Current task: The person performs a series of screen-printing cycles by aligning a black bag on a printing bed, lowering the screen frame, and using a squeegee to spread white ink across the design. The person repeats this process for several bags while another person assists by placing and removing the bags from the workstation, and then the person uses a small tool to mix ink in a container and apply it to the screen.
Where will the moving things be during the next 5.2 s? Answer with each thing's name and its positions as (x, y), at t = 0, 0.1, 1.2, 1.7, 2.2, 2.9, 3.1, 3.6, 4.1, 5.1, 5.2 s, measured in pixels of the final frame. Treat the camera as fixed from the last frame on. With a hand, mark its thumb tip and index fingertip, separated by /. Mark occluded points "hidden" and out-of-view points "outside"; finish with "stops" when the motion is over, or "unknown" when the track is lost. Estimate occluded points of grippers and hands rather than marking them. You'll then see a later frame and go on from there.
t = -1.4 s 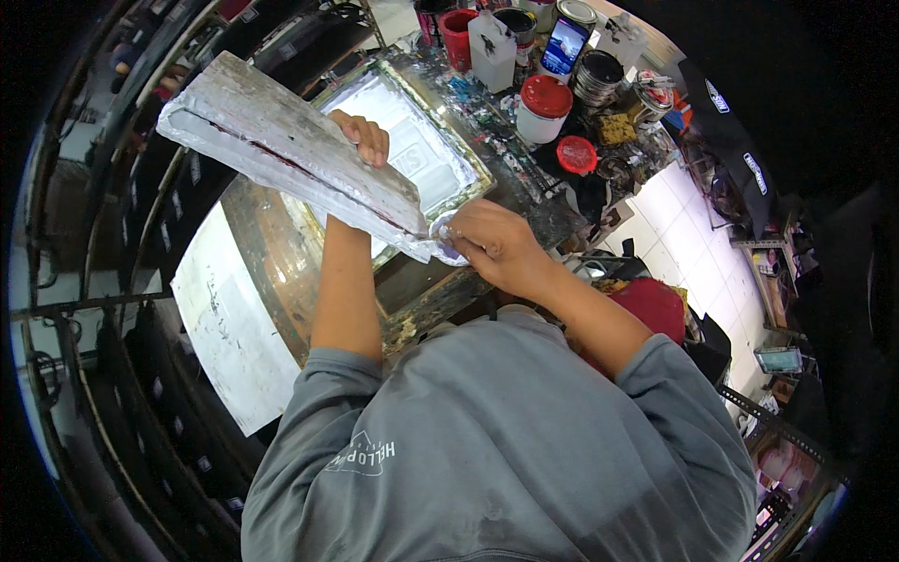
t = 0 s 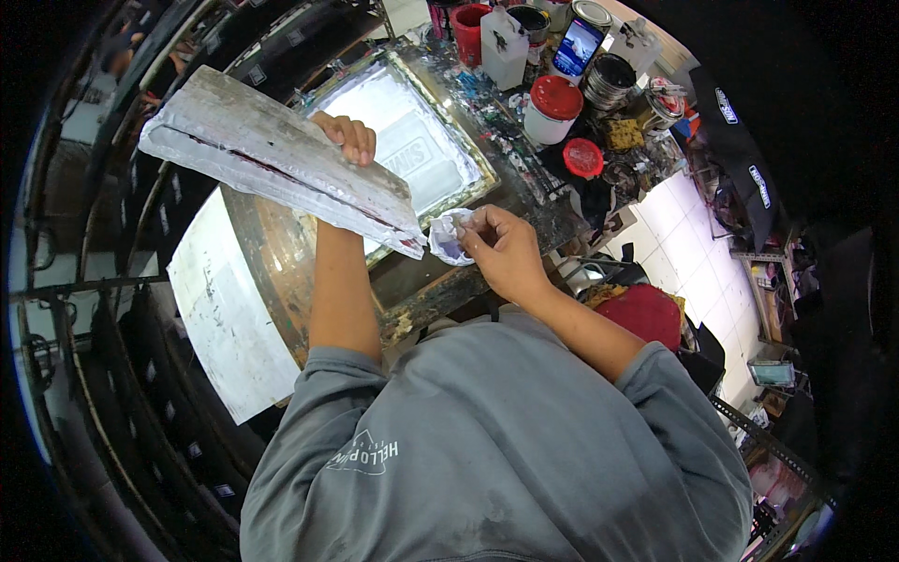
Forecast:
wooden squeegee with ink-covered blade: (281, 159) (282, 157) (293, 158) (355, 154) (369, 180) (310, 232) (299, 237) (278, 243) (282, 237) (299, 228) (296, 219)
small flat ink scraper: (461, 232) (445, 238) (437, 245) (428, 220) (389, 166) (474, 236) (481, 240) (485, 246) (517, 237) (548, 160) (579, 163)
left hand: (305, 132)/(335, 141) (307, 132)/(338, 141) (307, 141)/(344, 146) (318, 149)/(371, 155) (330, 179)/(365, 187) (278, 236)/(308, 225) (265, 239)/(302, 221) (245, 243)/(282, 236) (244, 239)/(288, 233) (286, 229)/(317, 228) (269, 226)/(303, 213)
right hand: (460, 235)/(466, 236) (453, 237)/(454, 239) (449, 245)/(455, 240) (434, 214)/(440, 223) (406, 151)/(405, 150) (492, 253)/(479, 240) (500, 265)/(485, 252) (514, 260)/(494, 254) (548, 239)/(527, 236) (564, 174)/(561, 165) (591, 175)/(589, 166)

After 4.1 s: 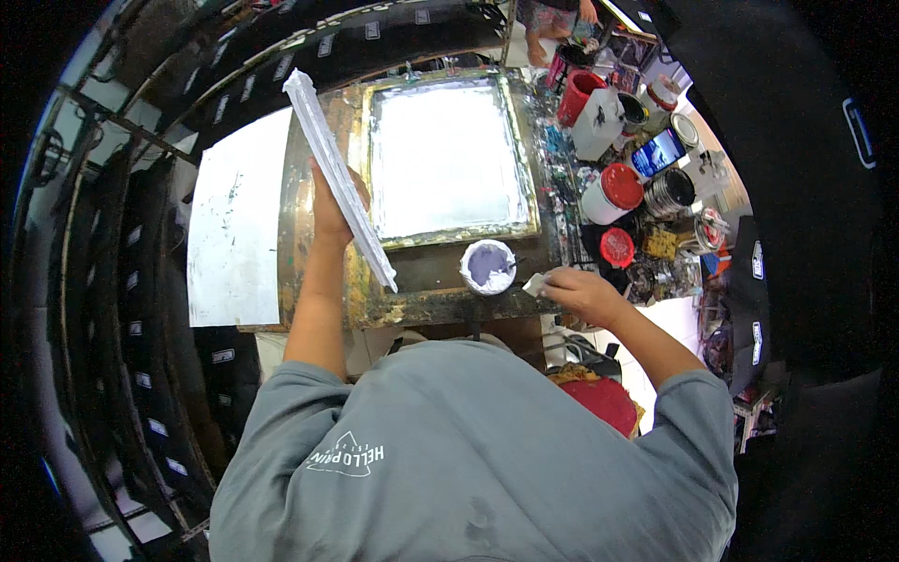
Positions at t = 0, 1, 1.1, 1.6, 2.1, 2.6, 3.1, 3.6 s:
wooden squeegee with ink-covered blade: (339, 180) (358, 181) (356, 172) (442, 144) (475, 165) (475, 169) stops
small flat ink scraper: (535, 285) (595, 233) (618, 247) (619, 286) (622, 297) (568, 249) (537, 220) (538, 221)
left hand: (305, 162)/(346, 179) (346, 175)/(373, 189) (331, 165)/(365, 170) (428, 127)/(414, 138) (472, 149)/(453, 159) (474, 152)/(455, 162) (477, 156)/(459, 168) (477, 155)/(465, 172)
right hand: (560, 300)/(545, 288) (603, 250)/(603, 242) (623, 261)/(625, 253) (625, 297)/(626, 292) (627, 309)/(628, 304) (575, 258)/(575, 252) (541, 221)/(540, 223) (540, 224)/(540, 223)

